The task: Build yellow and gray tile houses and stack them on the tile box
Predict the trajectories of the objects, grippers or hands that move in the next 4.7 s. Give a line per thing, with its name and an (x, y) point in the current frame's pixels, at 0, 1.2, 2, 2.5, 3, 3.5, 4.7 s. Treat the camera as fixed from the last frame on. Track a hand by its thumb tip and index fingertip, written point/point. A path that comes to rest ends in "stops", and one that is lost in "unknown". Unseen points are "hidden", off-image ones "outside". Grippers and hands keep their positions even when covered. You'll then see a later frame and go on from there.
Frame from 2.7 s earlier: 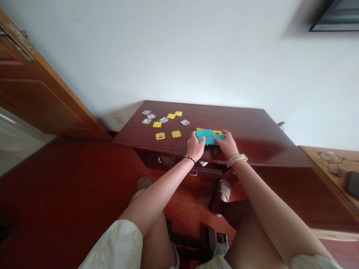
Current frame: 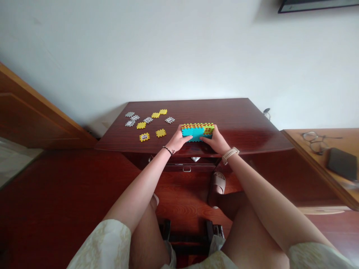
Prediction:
left hand: (193, 137)/(188, 127) (196, 141)/(191, 132) stops
right hand: (200, 138)/(206, 129) (201, 140)/(204, 133) (204, 143)/(204, 135) (204, 143)/(204, 136) (204, 141)/(205, 133) (203, 137)/(206, 133) (201, 136)/(205, 129)

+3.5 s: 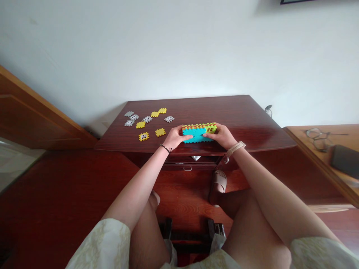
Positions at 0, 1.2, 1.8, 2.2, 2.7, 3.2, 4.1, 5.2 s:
right hand: (203, 136)/(206, 131) (200, 134)/(205, 127) (206, 134)/(206, 121) (206, 135)/(207, 124) (208, 132)/(209, 128) (210, 133)/(209, 132) (206, 142)/(206, 130) (202, 140)/(206, 126)

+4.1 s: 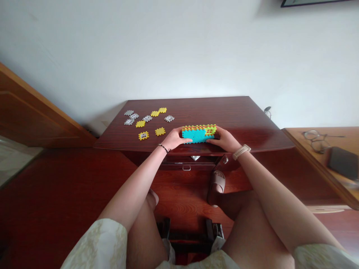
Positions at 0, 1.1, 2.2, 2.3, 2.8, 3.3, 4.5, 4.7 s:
left hand: (193, 142)/(192, 133) (193, 141)/(192, 133) (198, 134)/(192, 130) (198, 133)/(191, 130) (199, 134)/(190, 131) (199, 134)/(191, 131) (191, 138)/(191, 129) (191, 134)/(192, 130)

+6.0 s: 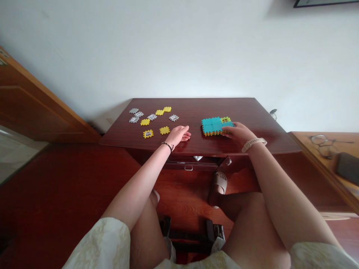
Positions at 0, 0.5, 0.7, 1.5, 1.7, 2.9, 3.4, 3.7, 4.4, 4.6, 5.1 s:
teal-topped tile box: (217, 126) (217, 128) (218, 128) (220, 127) (222, 125) (239, 119) stops
plain yellow tile: (164, 130) (164, 130) (164, 130) (164, 130) (164, 130) (164, 130) (164, 130) (164, 130) (174, 132) (182, 133) (192, 135)
left hand: (190, 125)/(189, 131) (191, 130)/(190, 133) (194, 132)/(194, 134) (191, 135)/(192, 134) (189, 136)/(191, 135) (187, 139)/(190, 138) (166, 133)/(167, 130) (161, 134)/(158, 130) (171, 136)/(170, 130) (179, 136)/(177, 131) (189, 138)/(187, 131)
right hand: (220, 129)/(223, 127) (222, 130)/(229, 125) (225, 127)/(228, 118) (207, 134)/(200, 133) (211, 132)/(205, 131) (215, 130)/(211, 125) (201, 138)/(201, 134) (203, 138)/(201, 136) (202, 139)/(201, 136) (200, 137)/(199, 132) (197, 136)/(196, 136)

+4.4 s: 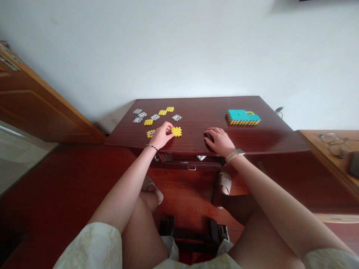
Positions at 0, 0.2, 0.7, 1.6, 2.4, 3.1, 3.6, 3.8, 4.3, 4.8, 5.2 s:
plain yellow tile: (177, 132) (185, 132) (195, 134) (199, 133) stops
plain yellow tile: (149, 123) (149, 123) (149, 123) (149, 123) (155, 123) (170, 129) (176, 132) (182, 132) (188, 133) (185, 136) (186, 137)
left hand: (174, 135)/(173, 130) (182, 135)/(180, 130) (192, 137)/(190, 130) (151, 124)/(151, 121) (160, 127)/(158, 128) (171, 132)/(171, 123) (177, 131)/(176, 128) (181, 130)/(178, 129) (187, 131)/(183, 131) (188, 131)/(188, 130) (189, 135)/(189, 130)

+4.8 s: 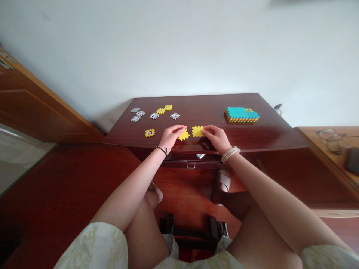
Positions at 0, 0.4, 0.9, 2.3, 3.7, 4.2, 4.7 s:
left hand: (186, 129)/(186, 128) (188, 133)/(188, 128) (187, 131)/(188, 126) (188, 131)/(188, 126) (193, 135)/(190, 131) (193, 131)/(191, 131) (192, 136)/(189, 129)

